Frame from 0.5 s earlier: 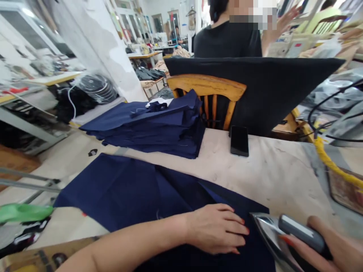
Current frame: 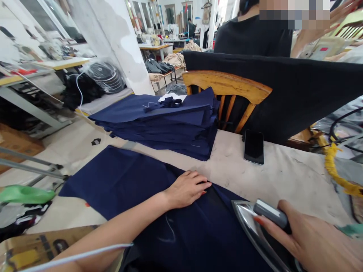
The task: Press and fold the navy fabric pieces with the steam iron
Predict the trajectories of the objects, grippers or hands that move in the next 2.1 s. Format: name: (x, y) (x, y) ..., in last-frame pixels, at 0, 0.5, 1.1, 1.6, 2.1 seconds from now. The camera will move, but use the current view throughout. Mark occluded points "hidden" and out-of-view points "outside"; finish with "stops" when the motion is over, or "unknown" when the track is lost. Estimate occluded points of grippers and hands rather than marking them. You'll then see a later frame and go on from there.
steam iron: hidden (242, 216) (235, 219) hidden hidden

